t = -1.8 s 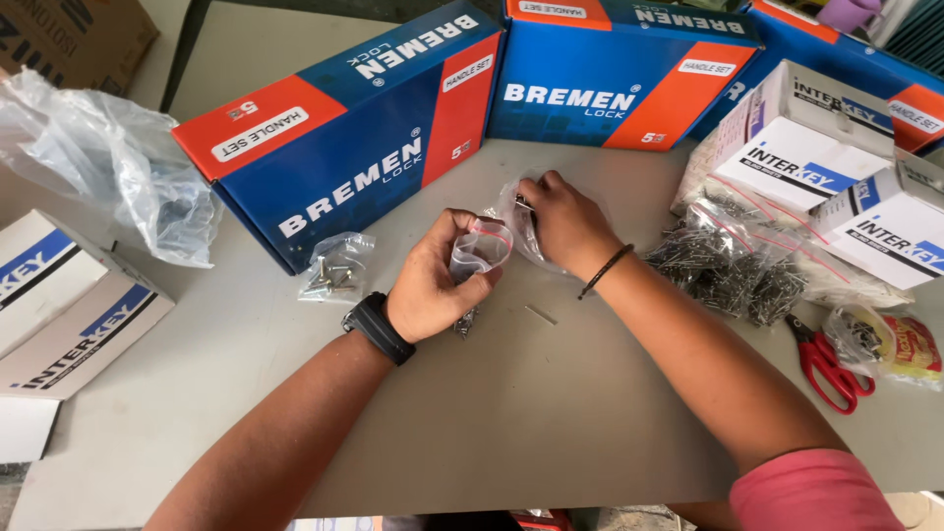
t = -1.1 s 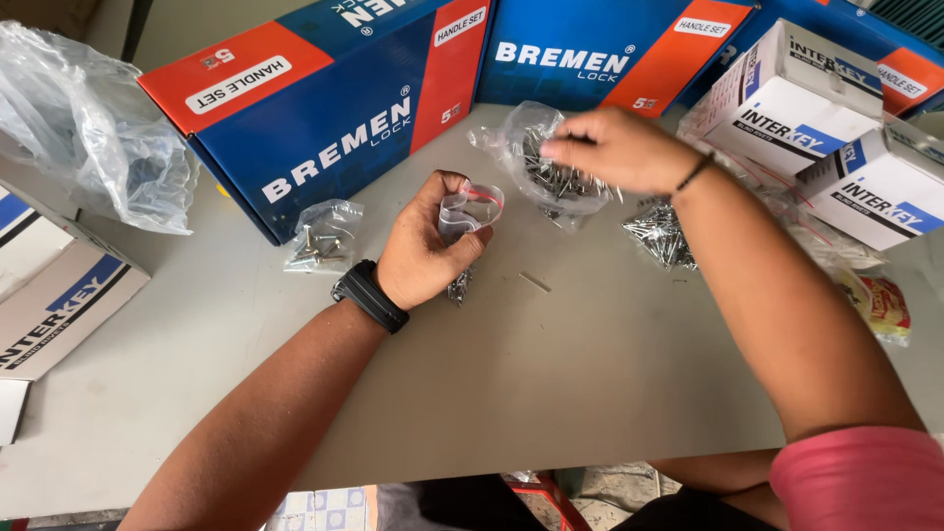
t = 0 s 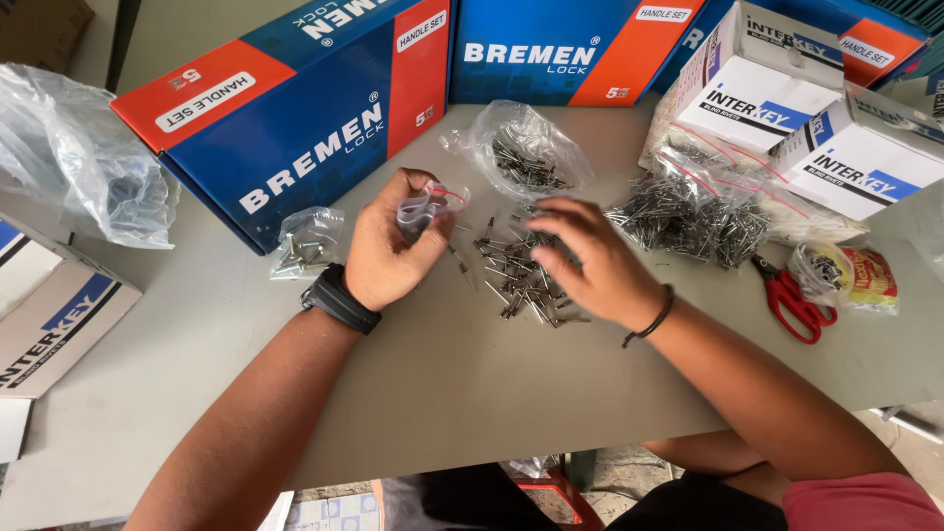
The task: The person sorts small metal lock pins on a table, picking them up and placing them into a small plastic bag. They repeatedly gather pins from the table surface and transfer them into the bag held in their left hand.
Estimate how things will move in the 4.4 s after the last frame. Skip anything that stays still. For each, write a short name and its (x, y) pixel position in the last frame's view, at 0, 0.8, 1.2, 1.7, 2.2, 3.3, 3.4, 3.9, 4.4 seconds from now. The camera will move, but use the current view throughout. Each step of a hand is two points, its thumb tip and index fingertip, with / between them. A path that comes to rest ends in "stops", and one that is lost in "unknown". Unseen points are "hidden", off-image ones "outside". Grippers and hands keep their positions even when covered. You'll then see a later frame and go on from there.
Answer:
small clear zip bag with red seal: (428, 212) (461, 240) (464, 247) (466, 255) (472, 256) (463, 249) stops
left hand: (448, 220)/(442, 200) (480, 261)/(476, 227) (481, 270)/(478, 235) (483, 276)/(478, 247) (489, 286)/(484, 251) (486, 278)/(480, 244) stops
right hand: (534, 252)/(529, 223) (559, 284)/(556, 276) (552, 266)/(549, 261) (550, 271)/(550, 267) (543, 279)/(546, 276) (529, 267)/(548, 218) (526, 270)/(538, 218) (535, 250)/(535, 236) (483, 249)/(474, 232)

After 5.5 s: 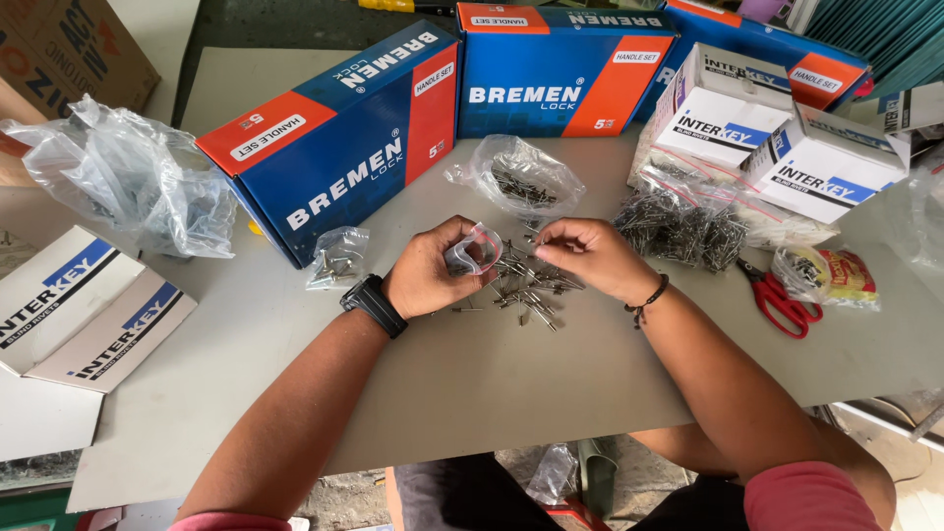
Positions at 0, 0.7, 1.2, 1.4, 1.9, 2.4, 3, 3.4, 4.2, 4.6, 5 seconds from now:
small clear zip bag with red seal: (474, 252) (474, 254) (474, 253) (473, 252) (476, 253) (473, 251) (471, 248) (473, 247) (471, 249) (435, 218) (422, 212)
left hand: (495, 276)/(485, 247) (493, 279)/(487, 248) (495, 277)/(489, 246) (495, 275)/(489, 248) (499, 279)/(493, 248) (496, 277)/(488, 247) (496, 272)/(488, 242) (496, 272)/(488, 243) (495, 272)/(485, 239) (454, 227)/(448, 208) (442, 219)/(435, 203)
right hand: (542, 255)/(540, 246) (539, 230)/(528, 209) (554, 281)/(555, 266) (555, 278)/(553, 268) (551, 254)/(547, 241) (533, 230)/(524, 219) (532, 276)/(526, 274) (540, 255)/(533, 252) (499, 239)/(495, 244) (493, 232)/(470, 215) (486, 329)/(471, 295)

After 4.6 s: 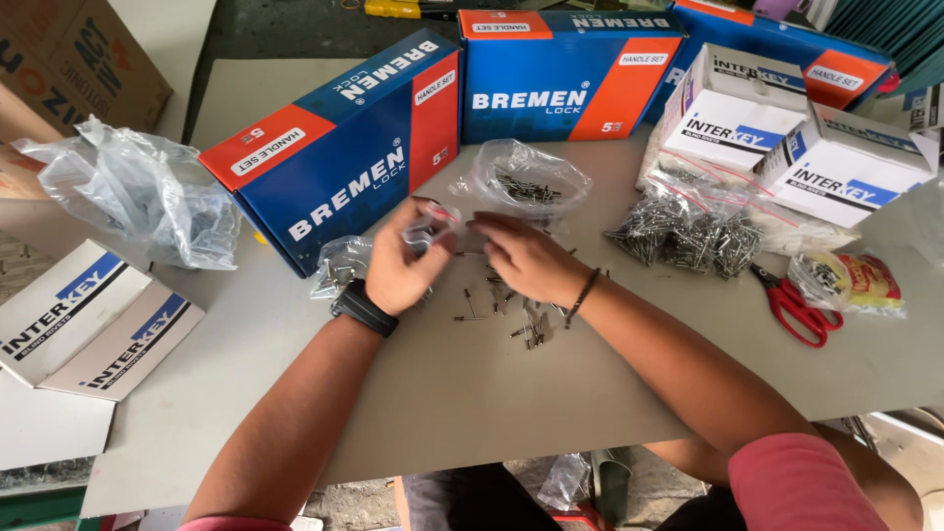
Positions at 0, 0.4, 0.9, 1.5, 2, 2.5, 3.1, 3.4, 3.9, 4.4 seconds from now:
small clear zip bag with red seal: (432, 229) (420, 222) (462, 244) (465, 253) (460, 248) (459, 247) (461, 247) (465, 250) (478, 262) (476, 265)
bunch of loose metal pins: (527, 307) (525, 295) (548, 307) (519, 329) (519, 329) (556, 304) (541, 303) (575, 302) (556, 287) (563, 295)
left hand: (451, 237)/(445, 218) (440, 229)/(433, 213) (478, 273)/(461, 225) (484, 277)/(473, 232) (479, 270)/(468, 228) (477, 267)/(466, 232) (479, 265)/(469, 234) (483, 270)/(474, 236) (496, 281)/(490, 246) (495, 279)/(488, 244)
right hand: (492, 241)/(469, 224) (484, 340)/(470, 305) (536, 315)/(534, 310) (500, 245)/(492, 236) (493, 283)/(483, 273) (534, 284)/(531, 273) (515, 304)/(513, 291) (562, 348)/(551, 281) (565, 295)/(567, 289) (555, 256)/(552, 243)

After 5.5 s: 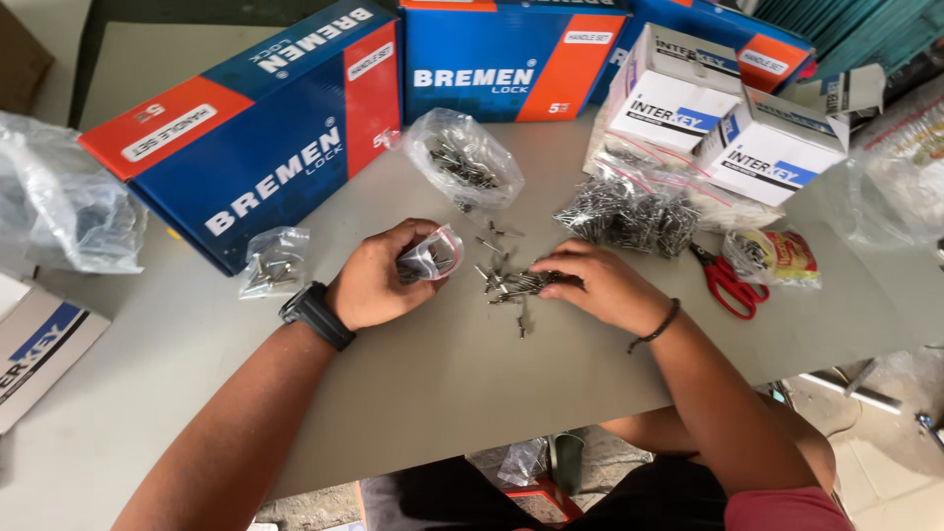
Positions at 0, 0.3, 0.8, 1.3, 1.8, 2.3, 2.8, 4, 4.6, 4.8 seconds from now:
small clear zip bag with red seal: (431, 257) (436, 261) (446, 269) (444, 262) (428, 255) stops
left hand: (447, 279)/(444, 234) (449, 284)/(446, 247) (464, 292)/(463, 261) (460, 289)/(449, 256) (453, 283)/(439, 247) (454, 287)/(443, 245) (457, 295)/(450, 252) stops
right hand: (540, 292)/(533, 270) (539, 278)/(541, 274) (559, 252)/(555, 246) (473, 233)/(463, 225) (525, 233)/(512, 213) (508, 290)/(506, 262) (526, 262)/(522, 255) (493, 254)/(473, 243) (501, 282)/(502, 275) (518, 281)/(516, 273)

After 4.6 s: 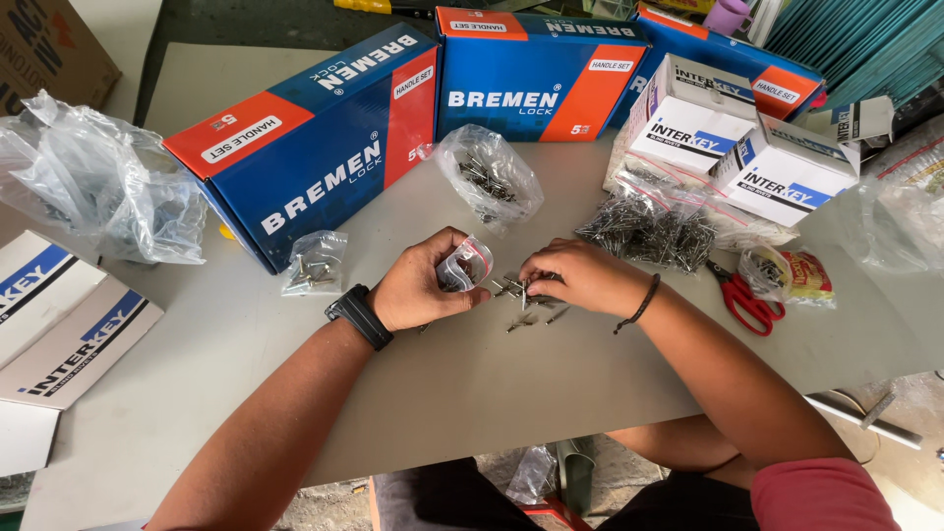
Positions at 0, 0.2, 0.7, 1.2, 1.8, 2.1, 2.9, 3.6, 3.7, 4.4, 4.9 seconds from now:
small clear zip bag with red seal: (463, 265) (464, 267) (465, 270) (469, 270) (468, 268) (470, 267) (468, 267) (470, 268) (471, 266) (471, 268) (419, 234)
left hand: (485, 298)/(479, 260) (486, 298)/(480, 260) (487, 302)/(479, 261) (490, 301)/(484, 261) (490, 299)/(483, 259) (491, 300)/(485, 261) (493, 299)/(485, 260) (493, 299)/(484, 261) (494, 299)/(485, 260) (494, 300)/(483, 259) (445, 246)/(436, 225)
right hand: (526, 291)/(527, 285) (543, 290)/(541, 282) (491, 256)/(484, 242) (565, 333)/(555, 272) (553, 277)/(547, 275) (548, 248)/(542, 239) (518, 324)/(513, 271) (537, 263)/(535, 258) (539, 256)/(535, 251) (521, 231)/(507, 220) (459, 277)/(454, 274)

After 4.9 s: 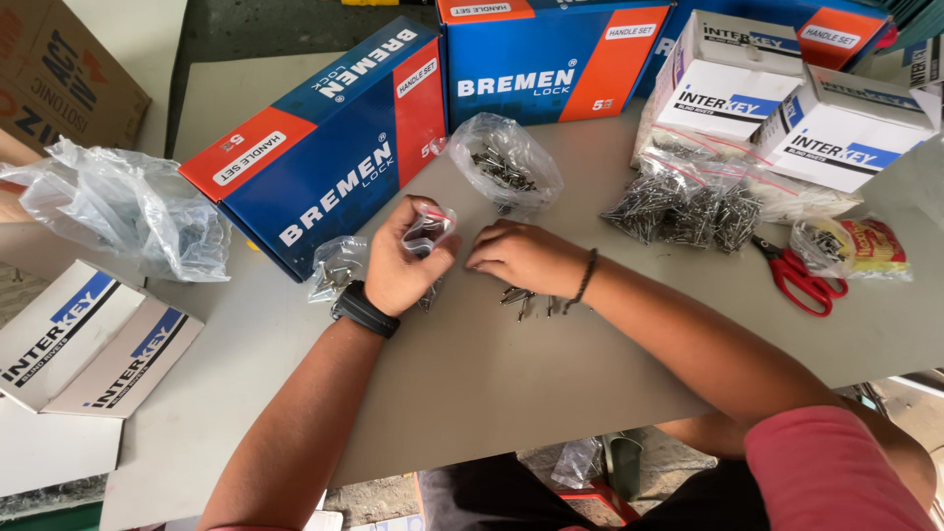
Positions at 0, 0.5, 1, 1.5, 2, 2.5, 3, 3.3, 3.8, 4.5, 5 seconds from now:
small clear zip bag with red seal: (428, 230) (474, 257) (472, 257) (472, 257) (484, 260) (481, 261) (482, 262) (482, 262) (485, 264) (477, 261) (466, 250)
bunch of loose metal pins: (534, 298) (535, 298) (546, 291) (546, 291) (559, 285) (550, 303) (550, 303) (550, 303) (550, 303) (550, 303) (543, 301)
left hand: (455, 241)/(444, 219) (496, 285)/(481, 240) (497, 278)/(485, 243) (497, 280)/(482, 242) (503, 283)/(493, 247) (502, 284)/(492, 249) (502, 283)/(491, 250) (502, 281)/(490, 250) (503, 288)/(491, 250) (499, 285)/(486, 249) (487, 269)/(477, 241)
right hand: (474, 270)/(469, 267) (538, 295)/(539, 287) (555, 253)/(551, 245) (514, 229)/(492, 218) (576, 297)/(570, 256) (564, 274)/(567, 271) (570, 279)/(571, 272) (571, 277)/(570, 271) (576, 266)/(573, 241) (519, 234)/(504, 211) (547, 317)/(541, 289)

